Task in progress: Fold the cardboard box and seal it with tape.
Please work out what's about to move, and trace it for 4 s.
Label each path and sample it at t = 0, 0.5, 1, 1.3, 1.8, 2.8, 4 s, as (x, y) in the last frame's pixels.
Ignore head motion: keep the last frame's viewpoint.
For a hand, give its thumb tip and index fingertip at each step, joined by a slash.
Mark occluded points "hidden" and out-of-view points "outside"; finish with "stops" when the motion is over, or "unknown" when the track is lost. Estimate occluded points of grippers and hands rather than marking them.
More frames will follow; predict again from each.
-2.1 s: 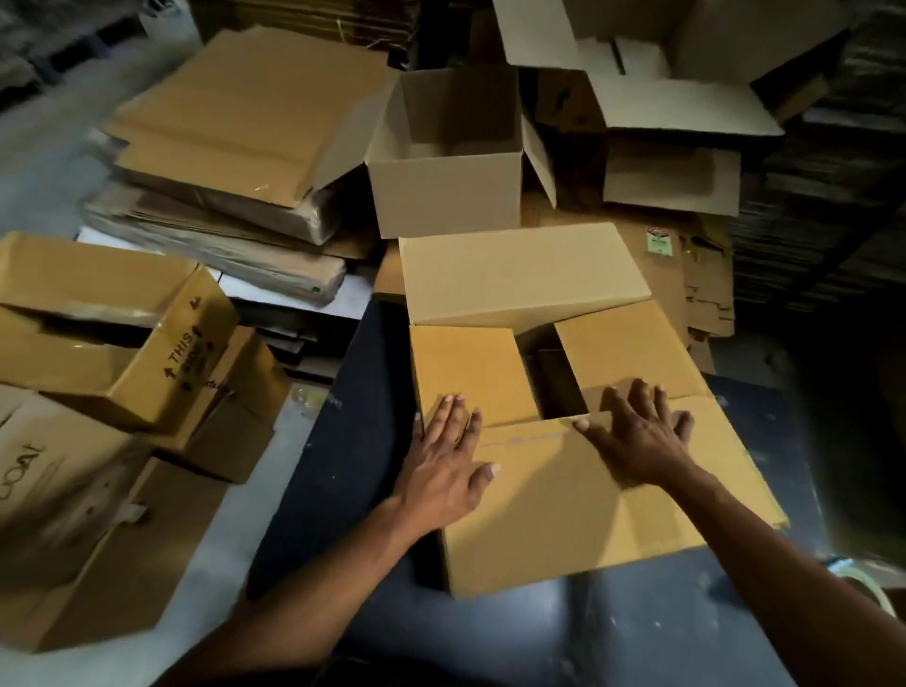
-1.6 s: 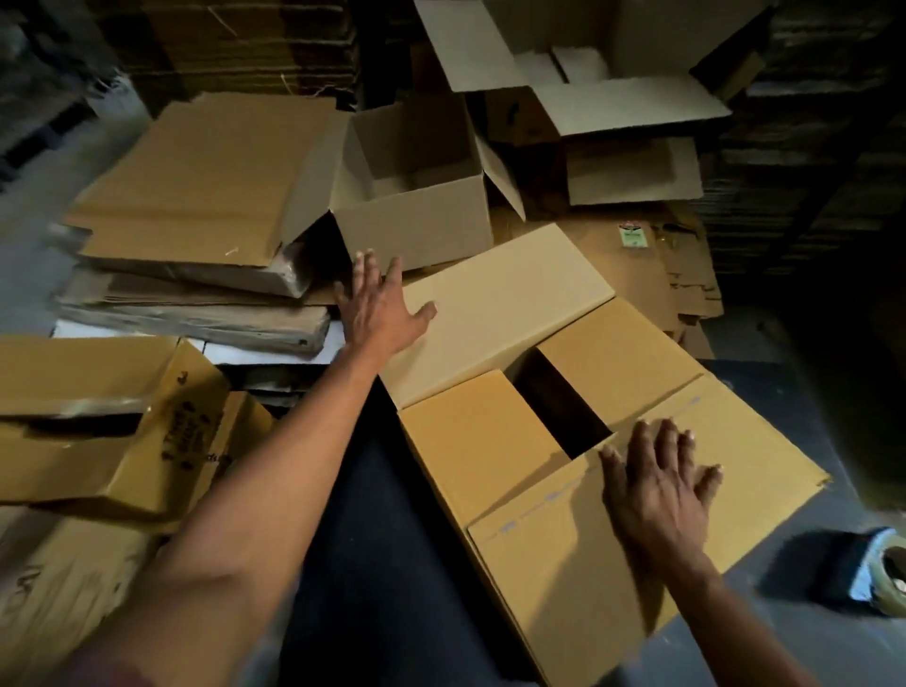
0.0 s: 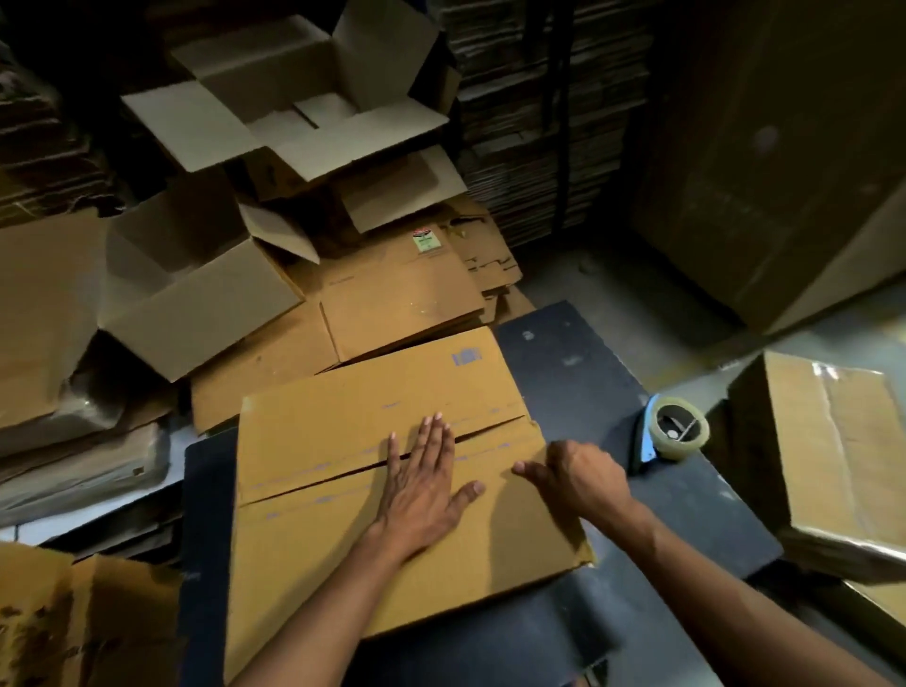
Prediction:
yellow-brown cardboard box with barcode: (389, 482) (404, 475) (474, 466) (480, 476) (495, 478) (487, 478) (487, 478)
blue tape dispenser with clear tape roll: (670, 429) (662, 440) (684, 353) (559, 378) (389, 467) (387, 471) (419, 472)
left hand: (479, 477)/(442, 421) (514, 452)/(478, 415) (619, 446)/(551, 397) (508, 497)/(444, 438) (411, 568)/(355, 511) (301, 481)/(343, 489) (296, 550)/(304, 555)
right hand: (516, 463)/(562, 477) (660, 419)/(634, 426) (696, 349)/(693, 322) (573, 392)/(556, 343) (397, 496)/(386, 433) (401, 494)/(379, 442) (435, 478)/(403, 445)

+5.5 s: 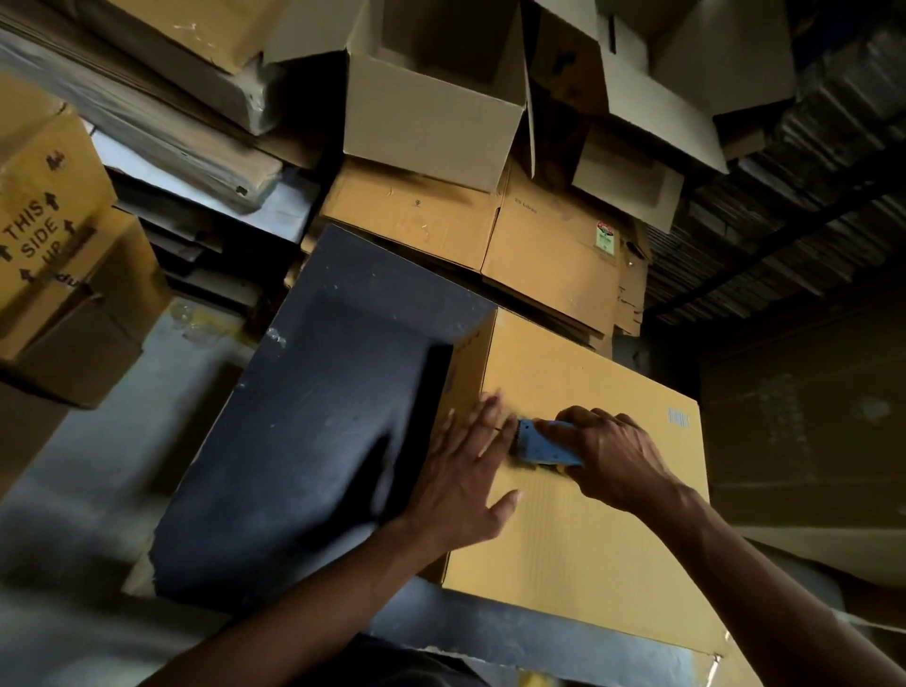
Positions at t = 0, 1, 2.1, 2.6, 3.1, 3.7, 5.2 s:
yellow-brown cardboard box with barcode: (580, 489) (589, 488) (597, 494) (608, 498) (603, 500) (608, 496) (537, 457)
blue tape dispenser with clear tape roll: (549, 445) (677, 495) (688, 505) (688, 505) (725, 516) (750, 532) (676, 508)
left hand: (521, 493)/(507, 409) (535, 507)/(518, 414) (660, 560)/(617, 465) (654, 545)/(605, 448) (671, 567)/(642, 474) (682, 568)/(639, 471) (599, 533)/(596, 460)
right hand: (565, 471)/(541, 421) (678, 505)/(649, 452) (669, 497)/(643, 461) (673, 500)/(645, 465) (709, 511)/(678, 474) (736, 529)/(710, 491) (656, 491)/(651, 475)

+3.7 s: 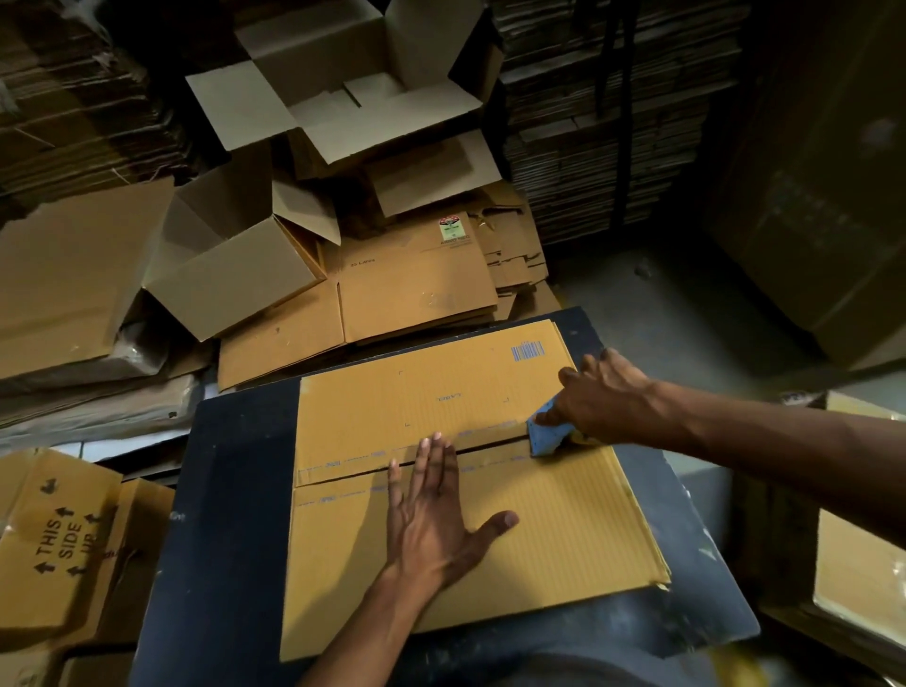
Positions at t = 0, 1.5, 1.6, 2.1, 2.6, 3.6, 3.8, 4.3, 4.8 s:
yellow-brown cardboard box with barcode: (460, 475) (353, 488) (351, 491) (346, 487) (351, 491) (380, 465) (389, 462) (397, 471) (401, 464)
blue tape dispenser with clear tape roll: (553, 429) (436, 465) (439, 459) (488, 447) (545, 436) (631, 514) (621, 504) (622, 496) (634, 488)
left hand: (511, 510)/(444, 439) (426, 525)/(402, 456) (426, 522)/(402, 454) (507, 512)/(455, 437) (506, 491)/(461, 443) (509, 497)/(507, 453) (519, 491)/(513, 437) (490, 462)/(480, 426) (493, 463)/(484, 427)
right hand: (568, 429)/(527, 408) (444, 452)/(446, 437) (451, 449)/(447, 437) (506, 440)/(466, 426) (560, 446)/(512, 420) (627, 500)/(610, 490) (625, 492)/(590, 468) (597, 463)/(590, 421) (527, 516)/(523, 478)

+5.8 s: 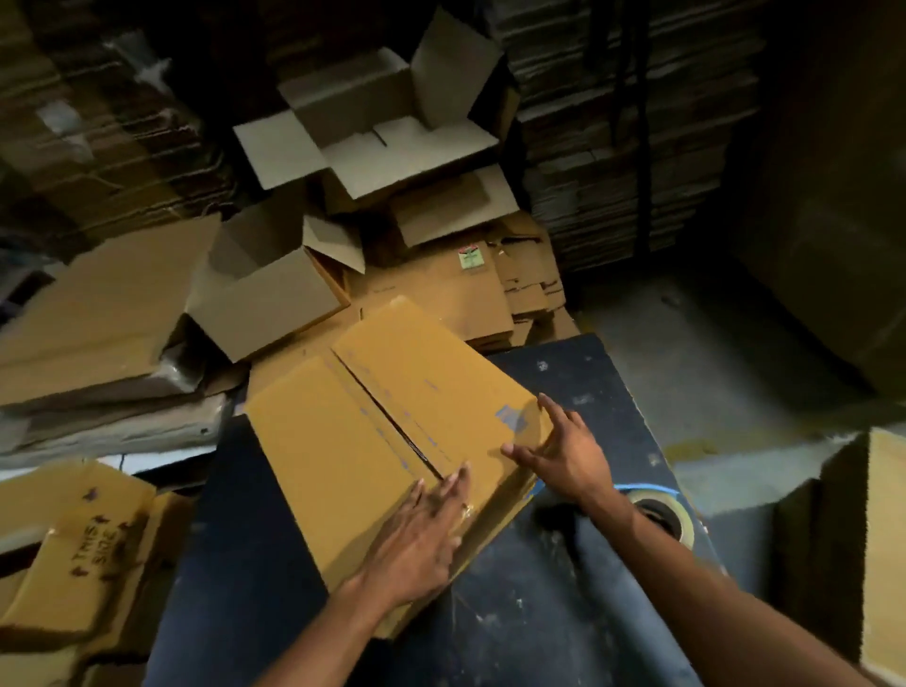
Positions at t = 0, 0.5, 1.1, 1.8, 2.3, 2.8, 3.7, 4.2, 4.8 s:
yellow-brown cardboard box with barcode: (396, 446) (416, 443) (421, 447) (410, 442) stops
blue tape dispenser with clear tape roll: (653, 516) (653, 516) (642, 548) (548, 496) (369, 551) (420, 532) (406, 545) (404, 547) (422, 545)
left hand: (461, 536)/(467, 463) (473, 534)/(463, 495) (500, 514)/(477, 466) (435, 461)/(505, 475) (346, 563)/(354, 553) (276, 595)/(285, 605) (304, 590)/(310, 605) (318, 594)/(337, 633) (370, 582)/(363, 551)
right hand: (504, 444)/(541, 395) (587, 454)/(596, 441) (645, 535)/(653, 514) (552, 526)/(538, 458) (390, 589)/(356, 510) (440, 548)/(395, 501) (424, 544)/(388, 517) (427, 546)/(395, 526) (450, 537)/(395, 541)

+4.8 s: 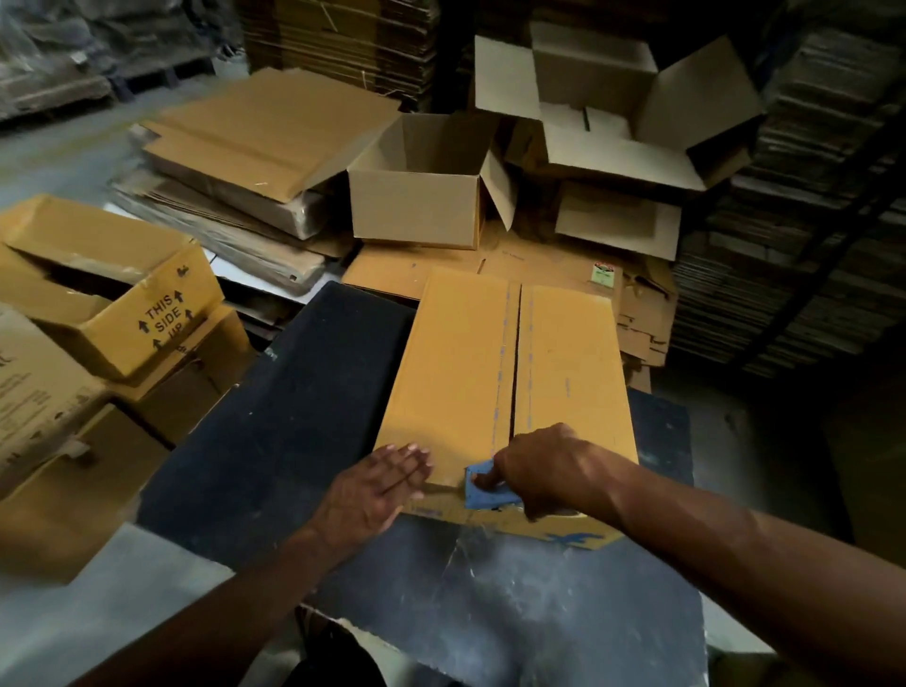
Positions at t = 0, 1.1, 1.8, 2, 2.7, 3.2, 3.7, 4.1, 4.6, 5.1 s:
yellow-brown cardboard box with barcode: (510, 397) (526, 412) (525, 416) (526, 417) (526, 413) (525, 416) (524, 418) (528, 423) (538, 420) (538, 420)
blue tape dispenser with clear tape roll: (493, 486) (631, 516) (606, 545) (606, 546) (605, 545) (605, 547) (710, 592) (718, 629) (772, 612) (754, 616)
left hand: (419, 486)/(429, 459) (412, 485)/(430, 461) (419, 489)/(435, 464) (419, 506)/(434, 463) (452, 555)/(423, 451) (554, 600)/(555, 514) (559, 601)/(560, 509) (657, 638)/(666, 542) (693, 525)/(679, 540) (715, 556)/(711, 586)
right hand: (526, 496)/(471, 469) (636, 524)/(582, 485) (633, 558)/(575, 519) (632, 559)/(578, 520) (623, 563)/(584, 516) (621, 564)/(587, 520) (744, 606)/(686, 565) (734, 639)/(687, 605) (768, 646)/(764, 550) (783, 647)/(751, 547)

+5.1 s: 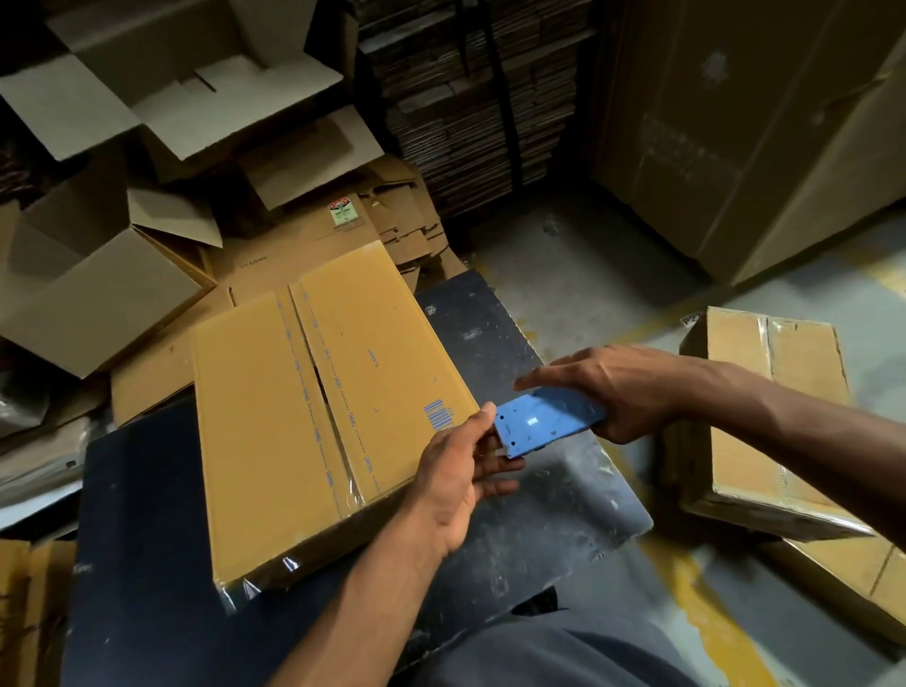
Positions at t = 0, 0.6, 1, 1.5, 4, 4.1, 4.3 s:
yellow-brown cardboard box with barcode: (333, 411) (333, 411) (333, 411) (333, 411) (343, 399) (348, 396) (353, 388)
blue tape dispenser with clear tape roll: (549, 419) (546, 415) (563, 409) (544, 406) hidden hidden (579, 440)
left hand: (491, 408)/(512, 426) (481, 434)/(493, 427) (465, 446)/(472, 447) (451, 443)/(451, 443) (488, 475)/(480, 423) (489, 475)/(481, 422) (495, 469)/(489, 422)
right hand: (581, 420)/(512, 374) (558, 432)/(512, 369) (580, 421)/(538, 379) (563, 416)/(521, 380) unknown

